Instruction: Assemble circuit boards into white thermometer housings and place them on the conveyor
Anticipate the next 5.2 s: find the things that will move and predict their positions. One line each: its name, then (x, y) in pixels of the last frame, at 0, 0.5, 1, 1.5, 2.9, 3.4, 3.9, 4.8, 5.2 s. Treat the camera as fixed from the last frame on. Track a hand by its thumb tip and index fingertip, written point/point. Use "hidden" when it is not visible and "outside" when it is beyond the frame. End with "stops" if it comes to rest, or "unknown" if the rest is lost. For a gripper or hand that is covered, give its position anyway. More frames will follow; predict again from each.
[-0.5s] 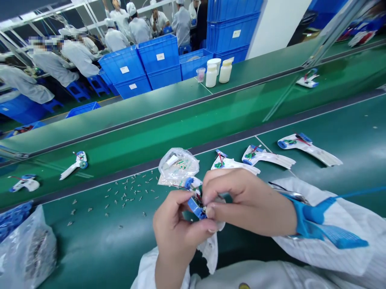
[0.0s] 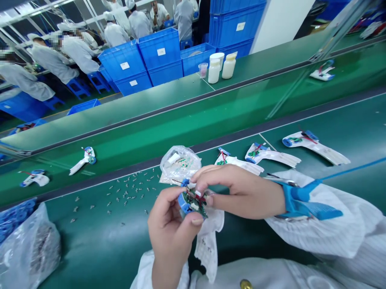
white thermometer housing with circuit board: hidden hidden hidden hidden (235, 202) (297, 84) stops
white thermometer housing with circuit board: (270, 155) (270, 155) (270, 155) (270, 155) (270, 155) (270, 155) (260, 151) (244, 187) (239, 224)
left hand: (202, 211)/(189, 192) (198, 208)/(188, 191) (197, 202)/(199, 183) (203, 209)/(204, 184) (223, 211)/(210, 182) (227, 209)/(218, 182) (230, 214)/(228, 198) (225, 201)/(220, 170) (231, 205)/(238, 210)
right hand: (204, 198)/(198, 201) (205, 200)/(204, 208) (209, 194)/(222, 209) (218, 197)/(244, 213) (227, 196)/(248, 211) (276, 100)/(277, 105) (260, 156)/(263, 152) (260, 223)/(231, 213) (254, 225)/(251, 224)

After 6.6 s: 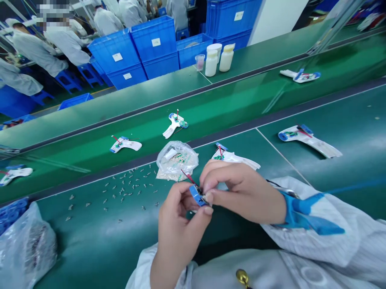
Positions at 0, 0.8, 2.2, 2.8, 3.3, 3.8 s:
white thermometer housing with circuit board: (208, 197) (214, 212) (221, 205) (225, 207) (232, 214) (220, 184)
left hand: (211, 200)/(199, 191) (220, 227)/(226, 212) (207, 205)/(202, 181) (210, 210)/(204, 179) (228, 219)/(216, 192) (216, 201)/(206, 178)
right hand: (202, 188)/(208, 197) (200, 200)/(211, 207) (219, 190)/(229, 207) (220, 193)/(248, 210) (231, 206)/(263, 224) (227, 188)/(235, 208)

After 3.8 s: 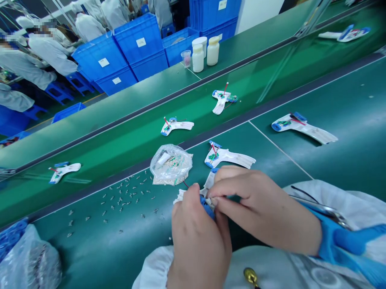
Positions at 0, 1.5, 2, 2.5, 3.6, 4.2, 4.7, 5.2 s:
white thermometer housing with circuit board: (204, 197) (299, 39) stops
white thermometer housing with circuit board: (223, 100) hidden (238, 172) hidden hidden hidden hidden hidden

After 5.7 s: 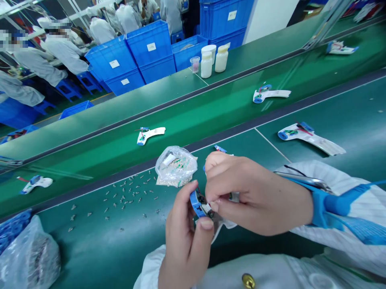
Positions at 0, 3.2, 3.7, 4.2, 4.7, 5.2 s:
white thermometer housing with circuit board: (218, 210) (359, 30) stops
white thermometer housing with circuit board: (270, 95) (286, 162) (264, 194) (195, 190) (185, 207) (184, 201)
left hand: (204, 212)/(198, 185) (227, 153)/(230, 155) unknown
right hand: (214, 195)/(229, 215) (256, 155)/(247, 158) (248, 200)/(236, 197) (201, 166)/(194, 166) (182, 192)/(189, 199) (186, 191)/(183, 196)

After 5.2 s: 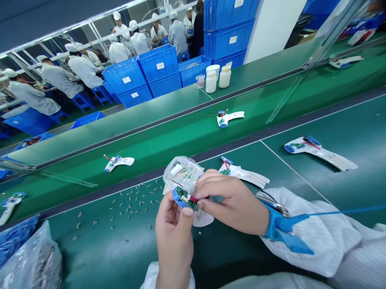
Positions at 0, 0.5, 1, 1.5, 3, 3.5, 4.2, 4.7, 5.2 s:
white thermometer housing with circuit board: (199, 209) (211, 210) (223, 223) (228, 220) (276, 99) stops
white thermometer housing with circuit board: (229, 118) (229, 118) (229, 118) (229, 118) (229, 118) (293, 80) (272, 175) (239, 190) (200, 204)
left hand: (188, 204)/(184, 190) (201, 205)/(190, 192) (212, 216)/(201, 191) (215, 216)/(204, 192) unknown
right hand: (197, 200)/(194, 206) (203, 191)/(207, 206) (213, 199)/(223, 220) (219, 197)/(231, 218) (252, 96)/(254, 95) (270, 96)/(272, 94) (265, 169)/(256, 170) (249, 237)/(241, 233) (218, 197)/(212, 191)

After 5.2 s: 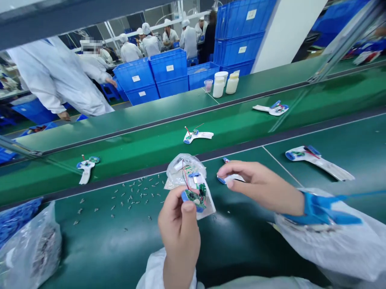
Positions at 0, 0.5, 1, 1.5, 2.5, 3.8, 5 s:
white thermometer housing with circuit board: (201, 197) (206, 207) (211, 215) (224, 231) (221, 212) (238, 233) (232, 118)
left hand: (188, 194)/(195, 192) (209, 202)/(205, 197) (200, 194)/(201, 184) (197, 192)/(202, 187) (204, 200)/(196, 191) (215, 228)/(209, 196) unknown
right hand: (220, 189)/(214, 184) (203, 198)/(210, 208) (199, 192)/(188, 182) (213, 190)/(198, 175) (213, 195)/(226, 215) (225, 212)/(257, 222) (253, 107)/(255, 104)

